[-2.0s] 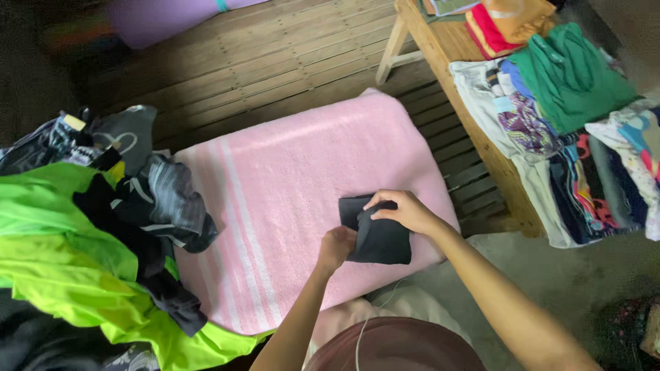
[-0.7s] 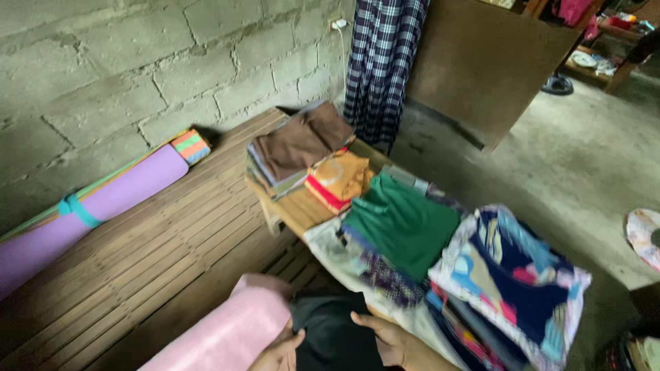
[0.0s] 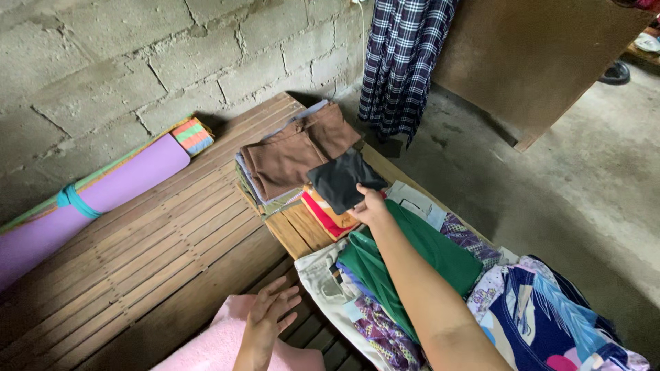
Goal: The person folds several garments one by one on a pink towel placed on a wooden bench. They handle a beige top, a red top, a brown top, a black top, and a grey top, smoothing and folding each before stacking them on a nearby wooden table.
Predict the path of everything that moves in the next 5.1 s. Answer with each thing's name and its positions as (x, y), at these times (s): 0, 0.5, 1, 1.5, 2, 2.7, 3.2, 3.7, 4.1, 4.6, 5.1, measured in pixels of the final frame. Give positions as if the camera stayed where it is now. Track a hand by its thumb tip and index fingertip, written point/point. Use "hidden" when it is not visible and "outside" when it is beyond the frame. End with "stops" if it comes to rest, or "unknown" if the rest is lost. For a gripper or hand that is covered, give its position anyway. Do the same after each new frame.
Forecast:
folded black top: (345, 179) (327, 216) stops
left hand: (283, 297)/(283, 279) outside/(209, 358) outside outside outside outside outside outside outside outside outside
right hand: (357, 183)/(352, 184) (332, 221)/(321, 229) outside outside outside outside outside outside outside outside outside

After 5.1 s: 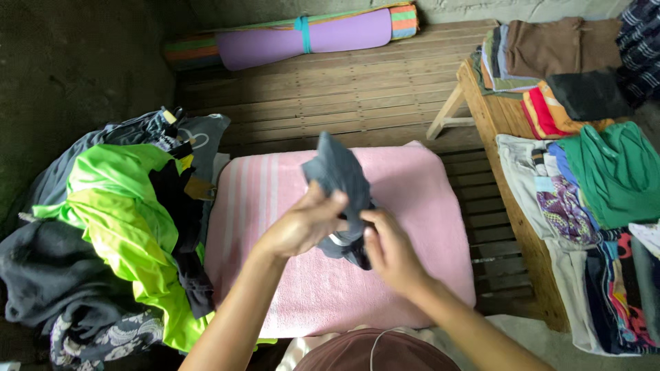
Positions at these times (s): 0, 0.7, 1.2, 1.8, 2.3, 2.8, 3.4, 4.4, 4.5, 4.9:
grey striped tank top with white trim: (340, 191) (324, 209) (263, 216) (308, 243) (343, 202) (390, 208) (446, 194) (363, 173) (350, 195) (347, 207)
left hand: (340, 192)/(342, 157) (297, 214)/(302, 198) (269, 211)/(256, 200) (224, 251)/(211, 241) (362, 240)/(355, 210) (389, 310)/(410, 290) (322, 179)/(332, 174) (201, 205)/(176, 181) (212, 212)/(188, 211) (298, 255)/(293, 244)
right hand: (363, 234)/(368, 216) (447, 193)/(439, 183) (391, 256)/(392, 232) (415, 216)/(399, 215) (367, 284)/(358, 280) (428, 230)/(436, 205) (577, 172)/(554, 151) (503, 161)/(490, 131) (476, 210)/(463, 186) (452, 256)/(440, 246)

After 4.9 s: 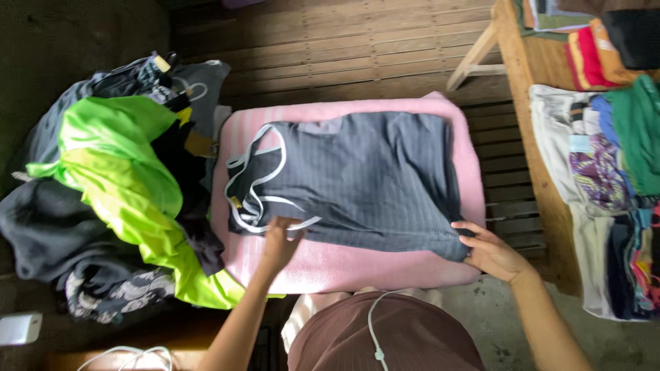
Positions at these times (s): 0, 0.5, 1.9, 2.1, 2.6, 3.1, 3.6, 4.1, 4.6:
grey striped tank top with white trim: (356, 183) (361, 176) (349, 205) (361, 269) (348, 214) (347, 202) (346, 196) stops
left hand: (305, 230)/(299, 219) (298, 199)/(281, 213) (179, 229)/(178, 203) (74, 306)/(83, 291) (267, 137)/(261, 137) (276, 114)/(270, 108) (335, 138)/(333, 113) (288, 139)/(277, 112) (279, 243)/(266, 214)
right hand: (463, 237)/(451, 225) (491, 211)/(485, 190) (570, 173)/(573, 168) outside (444, 119)/(445, 117) (417, 101)/(423, 96) (352, 131)/(355, 106) (410, 121)/(427, 94) (452, 232)/(468, 209)

